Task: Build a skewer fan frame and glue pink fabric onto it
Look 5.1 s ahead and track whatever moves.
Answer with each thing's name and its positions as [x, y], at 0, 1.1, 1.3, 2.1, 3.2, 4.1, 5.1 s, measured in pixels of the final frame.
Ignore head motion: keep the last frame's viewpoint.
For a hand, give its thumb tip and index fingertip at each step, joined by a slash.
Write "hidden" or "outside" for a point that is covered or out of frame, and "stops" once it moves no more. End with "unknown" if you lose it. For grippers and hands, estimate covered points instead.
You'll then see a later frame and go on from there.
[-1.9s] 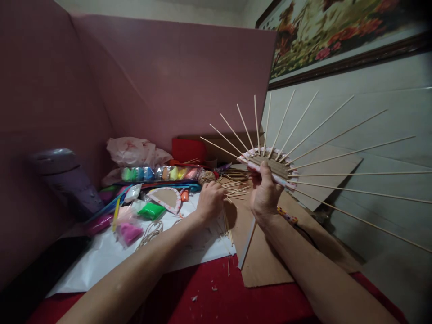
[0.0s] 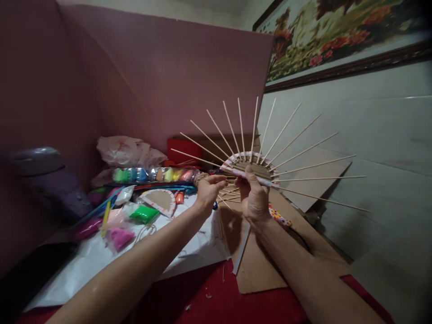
cardboard semicircle fan frame with skewers: [251, 169] [215, 189] [213, 190] [207, 207] [220, 194] [216, 197] [235, 181]
bamboo skewer: [215, 183] [158, 199] [153, 203] [138, 219] [157, 198] [145, 210] [168, 193]
left hand: [226, 183]/[228, 179] [169, 210]/[169, 199] [174, 216]/[175, 202] [193, 219]/[198, 218] [210, 252]/[208, 263] [204, 219]/[206, 219] [184, 199]/[182, 207]
right hand: [249, 170]/[249, 170] [214, 196]/[216, 195] [211, 199]/[213, 199] [202, 215]/[200, 216] [217, 196]/[211, 198] [212, 199]/[203, 196] [236, 180]/[226, 177]

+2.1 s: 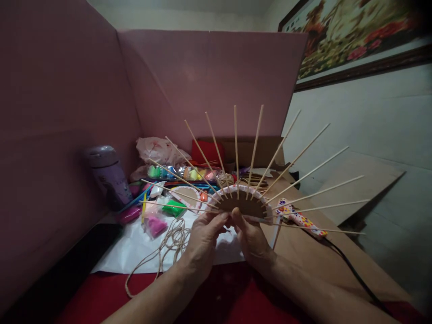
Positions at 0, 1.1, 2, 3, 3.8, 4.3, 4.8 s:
cardboard semicircle fan frame with skewers: [240, 203] [251, 193] [249, 195] [269, 180] [256, 189] [250, 192] [247, 193]
bamboo skewer: [180, 208] [192, 191] [184, 201] [202, 188] [196, 187] [191, 196] [190, 198]
left hand: [227, 213]/[231, 212] [245, 245]/[244, 255] [236, 214]/[237, 214] [216, 195]/[214, 202] [220, 200]/[222, 195] [210, 201]/[212, 198] [209, 201]/[211, 202]
right hand: [235, 211]/[232, 211] [248, 194]/[242, 196] [245, 196]/[236, 193] [270, 180]/[259, 177] [253, 191]/[246, 192] [246, 194]/[240, 199] [242, 196]/[238, 199]

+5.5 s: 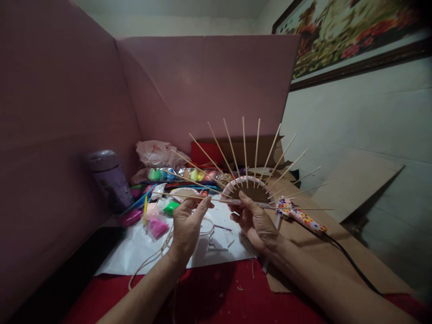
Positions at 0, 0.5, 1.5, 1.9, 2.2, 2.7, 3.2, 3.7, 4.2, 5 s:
left hand: [209, 200]/[211, 202] [209, 200]/[211, 204] [209, 200]/[211, 204] [209, 200]/[211, 204] [209, 200]/[211, 204] [211, 202]/[212, 205] [215, 204]/[215, 204] [217, 207]/[216, 206] [223, 209]/[224, 211] [223, 211]/[226, 211]

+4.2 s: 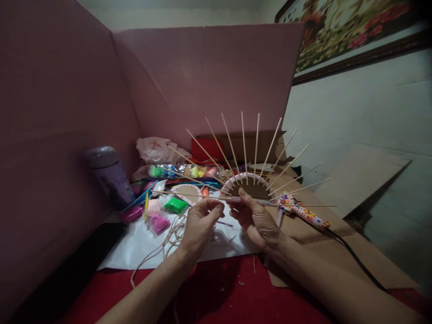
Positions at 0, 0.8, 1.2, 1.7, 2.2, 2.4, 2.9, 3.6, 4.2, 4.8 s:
left hand: [223, 204]/[224, 207] [224, 207]/[227, 207] [222, 206]/[225, 207] [221, 204]/[224, 208] [220, 204]/[224, 209] [220, 204]/[224, 208] [219, 204]/[221, 206] [216, 201]/[218, 199] [214, 199]/[216, 197] [211, 198]/[215, 197]
right hand: [242, 193]/[238, 193] [239, 196]/[238, 198] [237, 197]/[235, 201] [236, 196]/[232, 201] [236, 196]/[233, 201] [235, 196]/[232, 200] [238, 196]/[236, 198] [239, 194]/[237, 195] stops

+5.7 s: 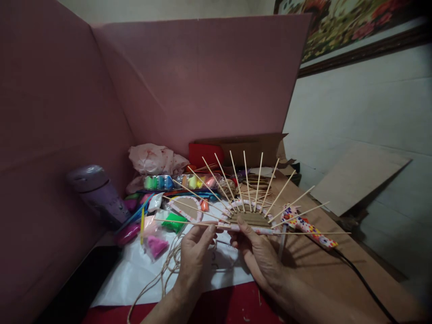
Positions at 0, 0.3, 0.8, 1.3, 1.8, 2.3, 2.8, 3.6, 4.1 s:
cardboard semicircle fan frame with skewers: [247, 217] [247, 217] [243, 219] [235, 217] [225, 220] [203, 215] stops
bamboo skewer: [188, 223] [189, 224] [184, 224] [172, 224] [160, 239] [121, 252] [119, 254] [122, 254] [124, 252]
left hand: [213, 226]/[218, 225] [214, 226]/[217, 224] [233, 234]/[235, 234] [226, 227]/[230, 237] [227, 229]/[232, 237] [207, 223]/[206, 222] [209, 225]/[211, 228] stops
right hand: [242, 222]/[239, 221] [242, 222]/[239, 223] [238, 225]/[233, 231] [237, 227]/[234, 242] [236, 227]/[228, 241] [247, 219]/[240, 221] [240, 222]/[236, 227] [241, 221]/[234, 227] [235, 225]/[232, 230]

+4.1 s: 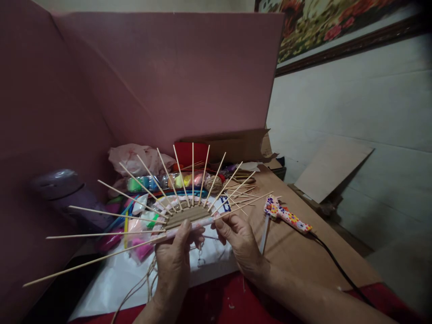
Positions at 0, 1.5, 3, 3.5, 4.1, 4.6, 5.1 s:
cardboard semicircle fan frame with skewers: [186, 216] [212, 224] [218, 223] [226, 213] stops
bamboo skewer: [98, 259] [130, 254] [142, 239] [162, 218] [169, 212] stops
left hand: [192, 222]/[196, 227] [212, 235]/[217, 236] [215, 236]/[227, 243] [207, 233]/[207, 224] [189, 225]/[189, 218] [190, 224]/[190, 218] [190, 226]/[192, 218]
right hand: [218, 220]/[216, 225] [218, 234]/[211, 257] [221, 229]/[216, 256] [227, 216]/[220, 221] [229, 212]/[223, 215] stops

